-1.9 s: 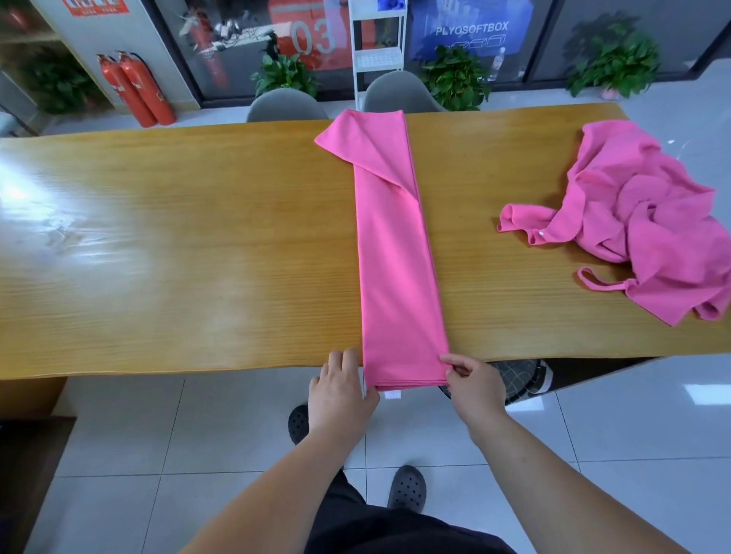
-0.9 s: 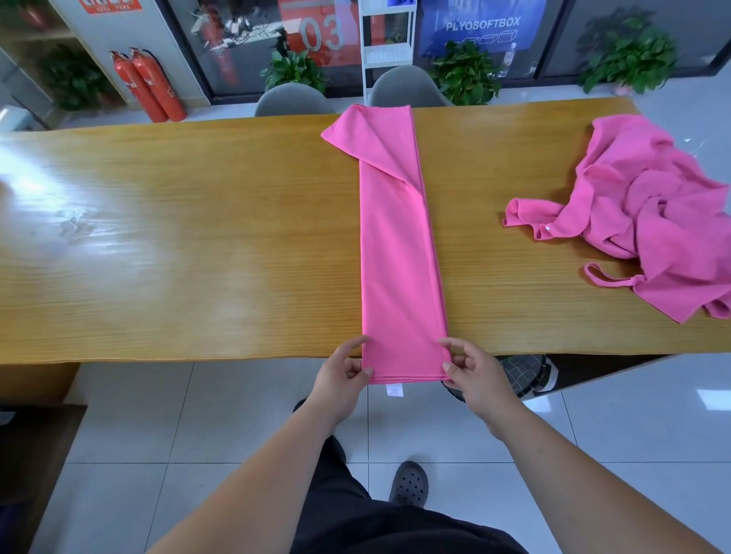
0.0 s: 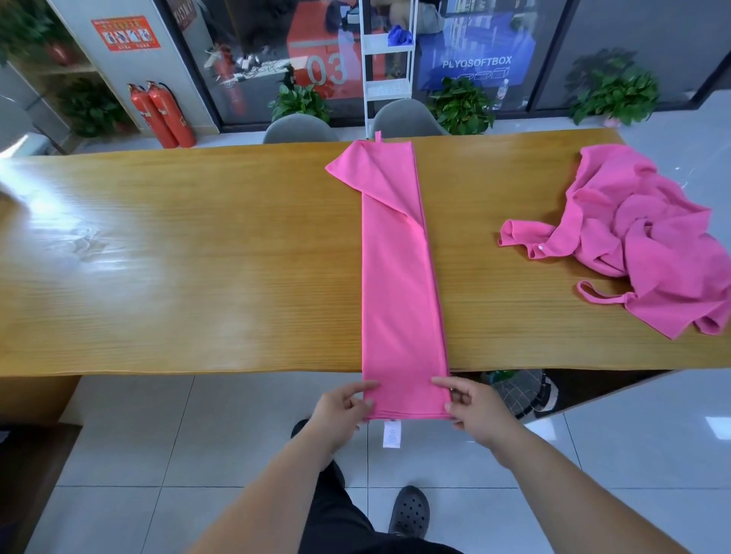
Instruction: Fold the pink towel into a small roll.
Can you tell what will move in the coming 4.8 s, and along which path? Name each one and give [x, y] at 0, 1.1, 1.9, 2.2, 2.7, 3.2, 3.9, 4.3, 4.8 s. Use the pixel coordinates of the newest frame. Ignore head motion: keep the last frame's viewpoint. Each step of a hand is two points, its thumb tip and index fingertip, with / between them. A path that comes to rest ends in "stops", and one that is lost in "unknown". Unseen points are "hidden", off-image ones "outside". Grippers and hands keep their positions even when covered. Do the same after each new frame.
pink towel: [399, 272] [396, 282] [397, 284] [396, 285] [392, 276] [388, 270] [392, 260] stops
left hand: [372, 403]/[379, 386] [361, 398]/[375, 385] [387, 380]/[380, 343] [386, 359]/[379, 330] [359, 307]/[357, 281] [343, 279]/[341, 256] [364, 244]/[365, 221] [363, 216]/[358, 201] [366, 198]/[357, 195]
right hand: [449, 409]/[430, 381] [447, 393]/[436, 383] [416, 376]/[418, 346] [414, 370]/[416, 344] [383, 304]/[382, 289] [366, 279]/[370, 257] [404, 225]/[400, 216] [414, 206]/[410, 196] [406, 202]/[411, 200]

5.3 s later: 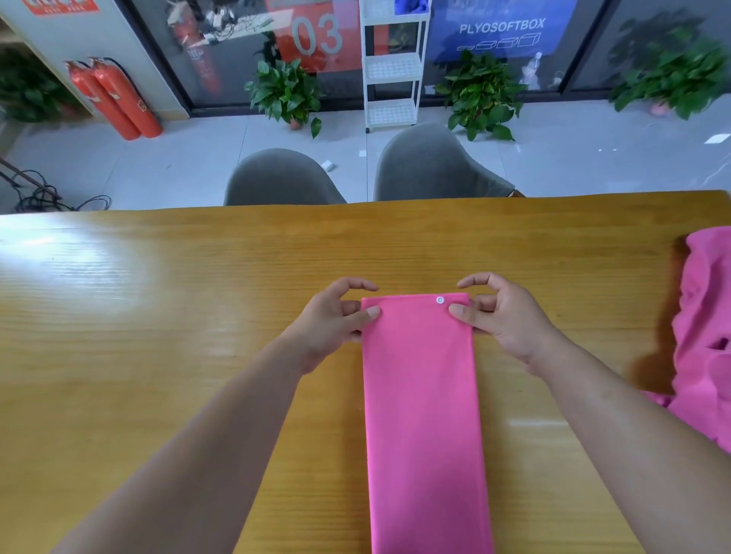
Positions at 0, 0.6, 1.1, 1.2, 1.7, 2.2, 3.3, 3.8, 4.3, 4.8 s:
pink towel: [424, 420] [430, 420] [425, 423] [423, 422] [423, 406] [422, 400] [419, 373] [418, 364] [420, 377] [423, 380]
left hand: [379, 312]/[377, 292] [379, 305]/[380, 280] [364, 373]/[349, 333] stops
right hand: [450, 311]/[458, 291] [453, 300]/[463, 292] [381, 377]/[398, 333] [381, 376]/[399, 331] [379, 323]/[397, 285] [379, 341]/[398, 303] [375, 344]/[395, 303] [373, 358]/[394, 316] [378, 393]/[391, 347] [384, 481]/[400, 424]

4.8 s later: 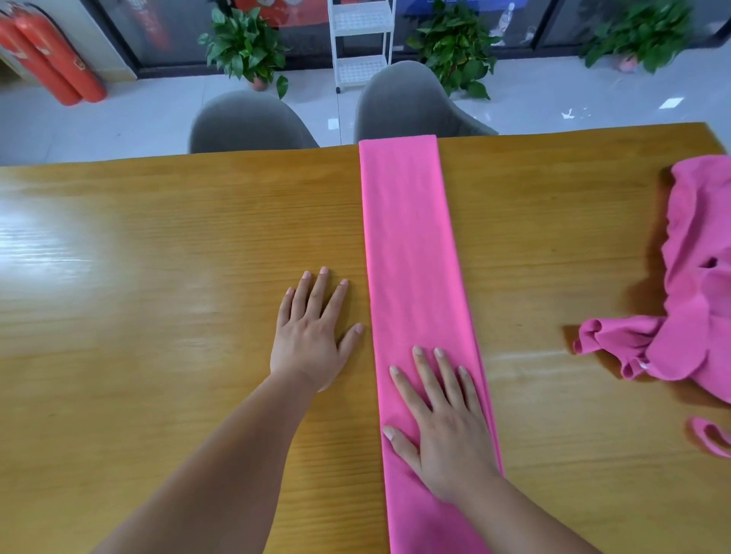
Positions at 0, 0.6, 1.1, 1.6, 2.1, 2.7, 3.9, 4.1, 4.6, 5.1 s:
pink towel: [423, 320] [423, 321] [424, 354] [436, 370] [447, 398] [449, 407] [449, 398] [446, 395] [440, 375] [443, 377]
left hand: [358, 322]/[340, 281] [415, 462]/[399, 397] [426, 539]/[420, 455] outside/[399, 529] outside outside outside [405, 546]/[383, 546] [394, 546]/[404, 543] outside/[404, 532]
right hand: [389, 424]/[401, 366] [427, 442]/[435, 389] [446, 518]/[455, 449] outside/[507, 538] outside outside outside/[509, 529] [518, 538]/[506, 529] [528, 533]/[504, 521] [514, 545]/[503, 515]

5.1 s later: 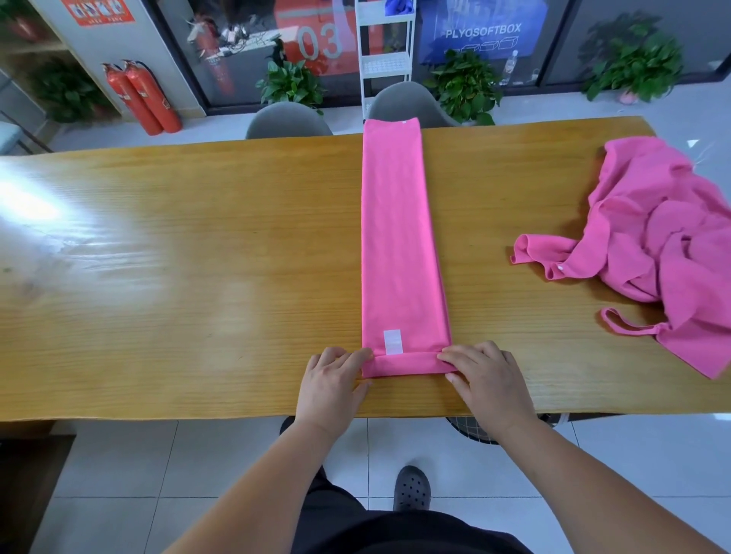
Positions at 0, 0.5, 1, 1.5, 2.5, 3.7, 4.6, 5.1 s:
pink towel: [400, 251] [399, 254] [401, 252] [400, 252] [399, 262] [397, 267] stops
left hand: [369, 382]/[368, 354] [369, 355]/[356, 350] [368, 384]/[367, 355] [365, 362]/[356, 336] [366, 380]/[364, 341] [366, 387]/[370, 355] [365, 348]/[364, 336] [366, 369]/[365, 336]
right hand: [449, 376]/[442, 355] [447, 356]/[450, 352] [457, 377]/[445, 351] [450, 354]/[448, 329] [451, 371]/[440, 348] [447, 371]/[440, 342] [442, 347]/[438, 340] [439, 355]/[431, 327]

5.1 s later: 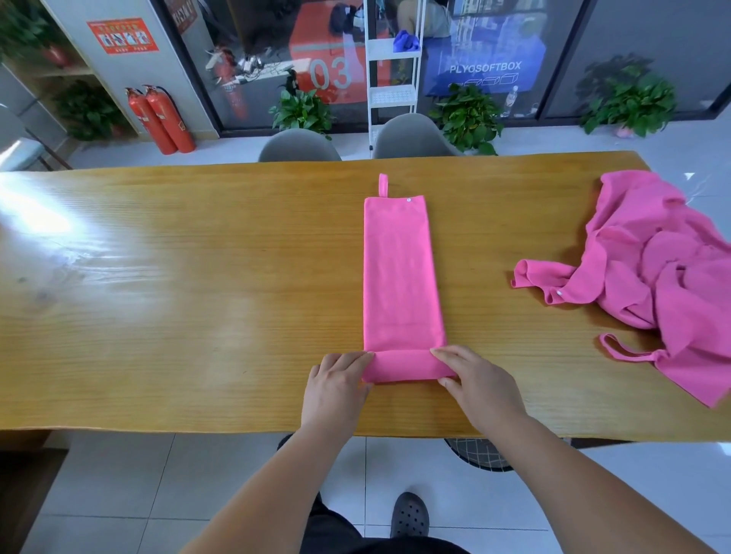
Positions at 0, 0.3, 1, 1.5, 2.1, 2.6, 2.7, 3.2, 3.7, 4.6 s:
pink towel: [401, 292] [403, 303] [402, 306] [402, 320] [401, 313] [402, 319] [402, 328] [399, 323] [400, 330] [403, 344]
left hand: [368, 387]/[368, 354] [369, 380]/[367, 367] [373, 397]/[369, 361] [366, 379]/[362, 370] [356, 375]/[371, 356] [367, 369]/[366, 351] [367, 374]/[365, 363] [369, 355]/[366, 345] [371, 355]/[369, 348] [376, 376]/[367, 346]
right hand: [441, 376]/[433, 347] [444, 381]/[442, 361] [440, 389]/[435, 355] [446, 383]/[443, 364] [444, 371]/[435, 355] [441, 374]/[435, 345] [442, 376]/[436, 351] [434, 358]/[433, 337] [433, 358]/[430, 343] [433, 380]/[434, 353]

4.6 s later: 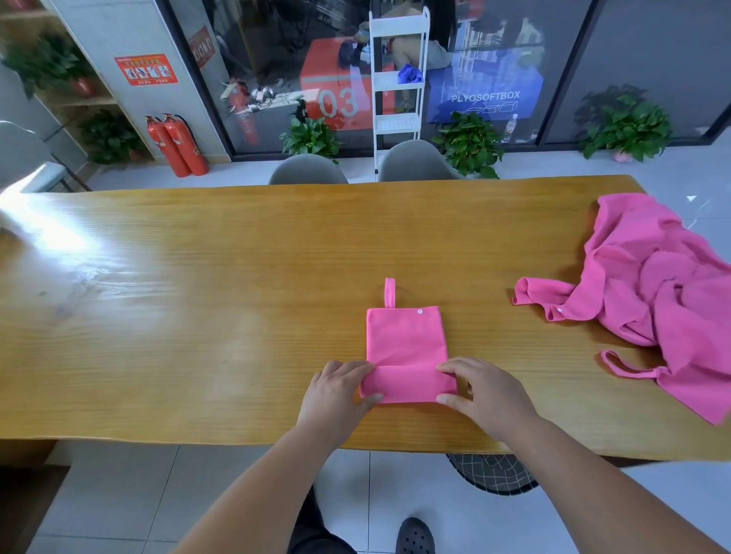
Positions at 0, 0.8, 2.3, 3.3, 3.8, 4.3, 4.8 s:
pink towel: [407, 358] [407, 364] [402, 383] [371, 372] [372, 373] [360, 325] [278, 311]
left hand: [380, 389]/[371, 360] [375, 380]/[373, 366] [371, 369]/[358, 358] [375, 367]/[356, 326] [376, 369]/[357, 336] [360, 315]/[346, 296] [279, 297]/[259, 264]
right hand: [436, 394]/[436, 367] [433, 388]/[433, 368] [427, 378]/[422, 353] [416, 382]/[413, 367] [417, 385]/[416, 383] [387, 321]/[395, 322] [331, 273]/[300, 260]

